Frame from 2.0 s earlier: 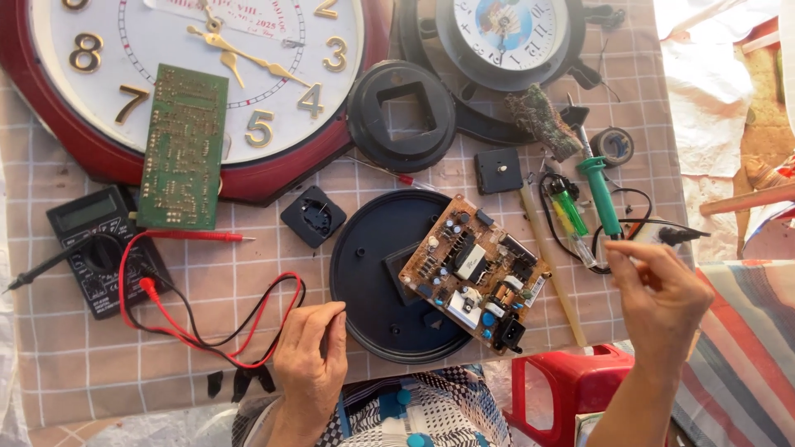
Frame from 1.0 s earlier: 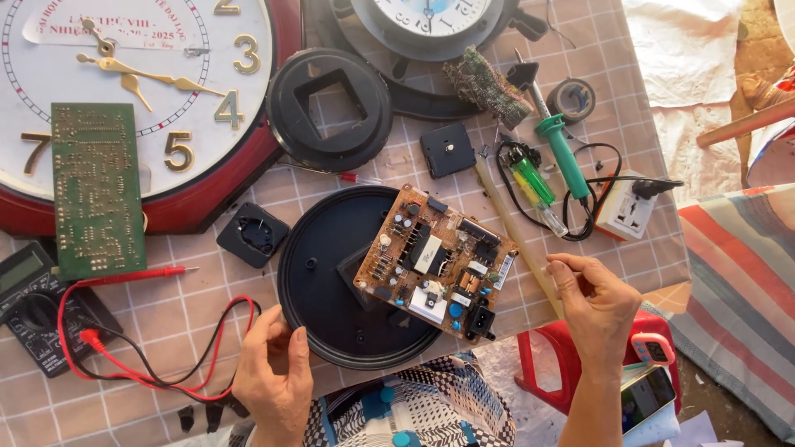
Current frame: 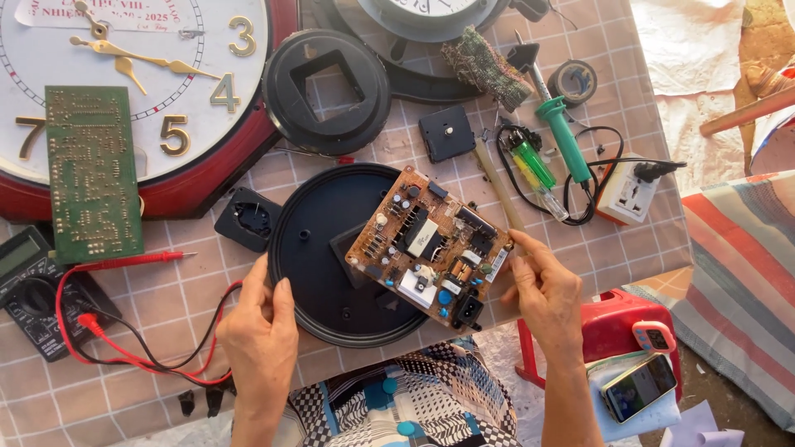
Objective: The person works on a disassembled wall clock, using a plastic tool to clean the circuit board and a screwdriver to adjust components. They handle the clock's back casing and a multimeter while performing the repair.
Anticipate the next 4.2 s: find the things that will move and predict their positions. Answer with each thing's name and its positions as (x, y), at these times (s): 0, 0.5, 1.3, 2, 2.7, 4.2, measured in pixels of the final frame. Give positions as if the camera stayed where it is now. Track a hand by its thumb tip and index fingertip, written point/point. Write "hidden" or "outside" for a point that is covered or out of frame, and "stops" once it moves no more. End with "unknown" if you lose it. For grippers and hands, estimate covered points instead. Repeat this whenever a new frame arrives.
long yellowish plastic stick: (507, 211) (507, 211) (518, 211) (521, 202) (515, 208) (515, 208)
left hand: (282, 285)/(269, 253) (273, 262)/(257, 247) (266, 315)/(262, 305) stops
right hand: (514, 262)/(515, 233) (512, 281)/(506, 251) (527, 227)/(536, 226) (527, 221)/(531, 225) (587, 164)/(590, 155) (547, 196)/(551, 184)

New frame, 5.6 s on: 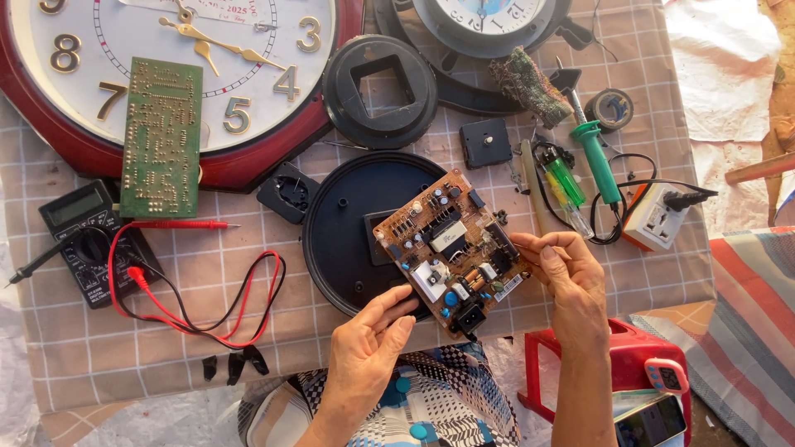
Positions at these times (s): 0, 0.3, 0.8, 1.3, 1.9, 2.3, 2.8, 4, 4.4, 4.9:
left hand: (412, 322)/(410, 287) (410, 315)/(404, 278) (402, 293)/(385, 250) (403, 298)/(403, 267) (338, 278)/(323, 252) (319, 264)/(293, 228) (315, 259)/(291, 226) (343, 273)/(326, 246) (314, 263)/(297, 233) (312, 262)/(299, 235)
right hand: (545, 249)/(536, 246) (542, 249)/(534, 247) (535, 248)/(528, 243) (541, 249)/(534, 247) (538, 253)/(534, 251) (538, 254)/(533, 253) (536, 261)/(532, 258) (531, 268)/(525, 263) stops

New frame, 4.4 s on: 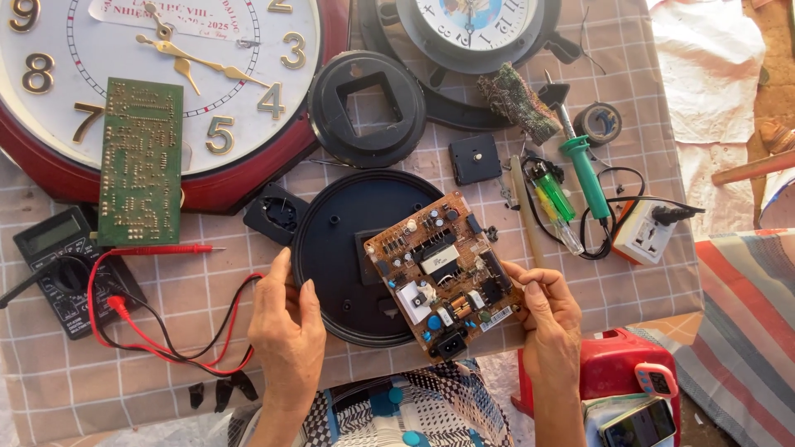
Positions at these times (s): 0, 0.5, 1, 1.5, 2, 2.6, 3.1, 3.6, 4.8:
right hand: (531, 285)/(523, 282) (525, 283)/(518, 278) (529, 260)/(533, 249) (495, 238)/(495, 230) (456, 231)/(453, 227) (452, 233)/(445, 224) (506, 238)/(505, 228) (546, 250)/(546, 242) (576, 247)/(595, 239)

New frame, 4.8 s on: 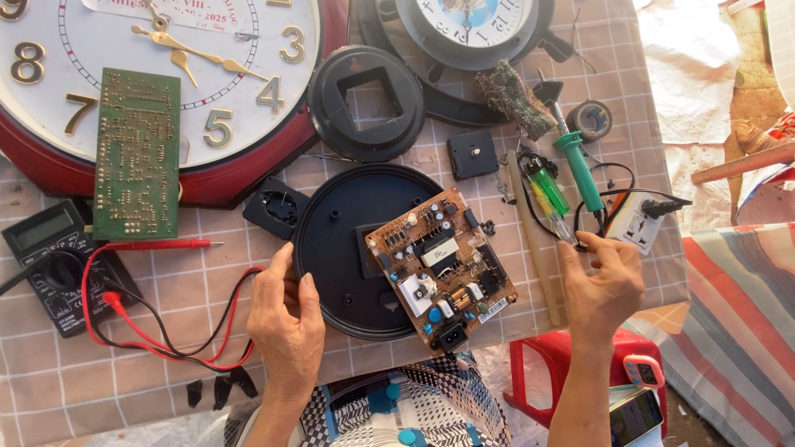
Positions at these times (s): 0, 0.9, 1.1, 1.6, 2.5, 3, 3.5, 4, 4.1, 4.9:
yellow and clear screwdriver: (550, 214) (553, 219) (544, 222) (545, 227) (545, 227) (545, 227) (545, 227) (545, 227) (546, 223) (522, 241)
left hand: (302, 275)/(288, 247) (298, 275)/(290, 246) (298, 276)/(291, 247) (301, 278)/(291, 250) (284, 258)/(282, 226) (284, 259)/(281, 231) (292, 268)/(285, 248) (309, 318)/(303, 301) (310, 322)/(304, 304) (311, 311)/(306, 296)
right hand: (567, 243)/(585, 236) (573, 245)/(584, 244) (555, 251)/(573, 237) (567, 260)/(575, 249) (509, 305)/(501, 282) (507, 305)/(498, 281) (498, 306)/(491, 282) (554, 256)/(576, 234) (554, 249)/(570, 224) (552, 250)/(552, 230)

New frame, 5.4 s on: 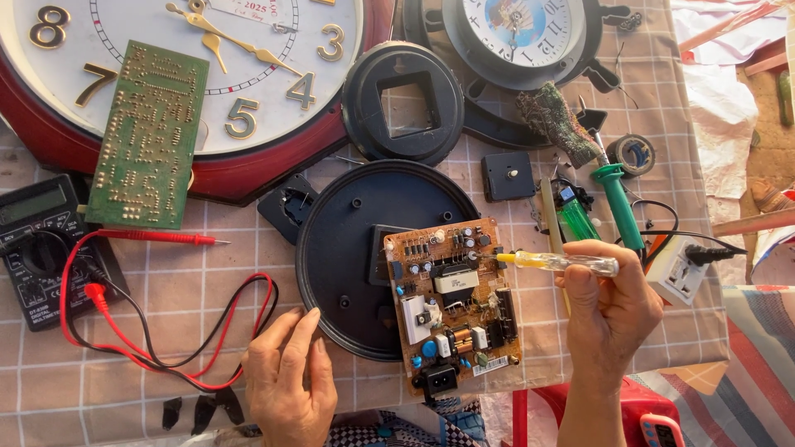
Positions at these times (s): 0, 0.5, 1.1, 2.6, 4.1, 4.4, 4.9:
yellow and clear screwdriver: (549, 261) (545, 261) (555, 259) (551, 262) (573, 271) (603, 280) (643, 282)
left hand: (316, 332)/(313, 315) (317, 330)/(314, 314) (317, 333)/(315, 314) (466, 249)/(494, 250) (492, 252)/(478, 257) (504, 253)/(493, 253) (536, 202)/(540, 205)
right hand: (577, 269)/(574, 248) (572, 270)/(566, 253) (608, 249)/(583, 248) (594, 259)/(572, 255) (617, 273)/(595, 266) (649, 289)/(630, 284) (685, 307)/(664, 297)

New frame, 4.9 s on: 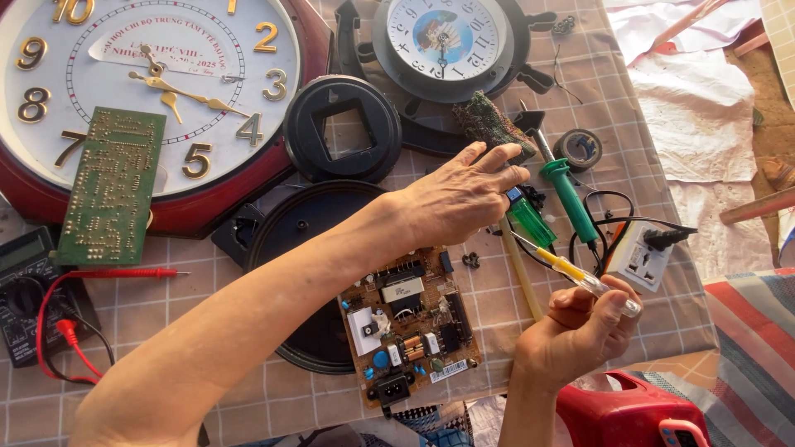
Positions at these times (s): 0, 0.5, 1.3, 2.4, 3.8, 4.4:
brown circuit board: (406, 317) (406, 317) (406, 317) (417, 320) (375, 342) (319, 363)
yellow and clear screwdriver: (574, 272) (568, 272) (479, 252) (469, 249) stops
left hand: (476, 206)/(481, 208) (483, 208)/(486, 211) (309, 261)/(311, 257) (344, 344)/(338, 328) (297, 368)/(284, 308) (243, 409)/(223, 322)
right hand: (620, 292)/(604, 285) (614, 292)/(601, 284) (506, 266)/(512, 273) (488, 267)/(496, 260) (454, 354)/(451, 326) (410, 365)/(401, 339)

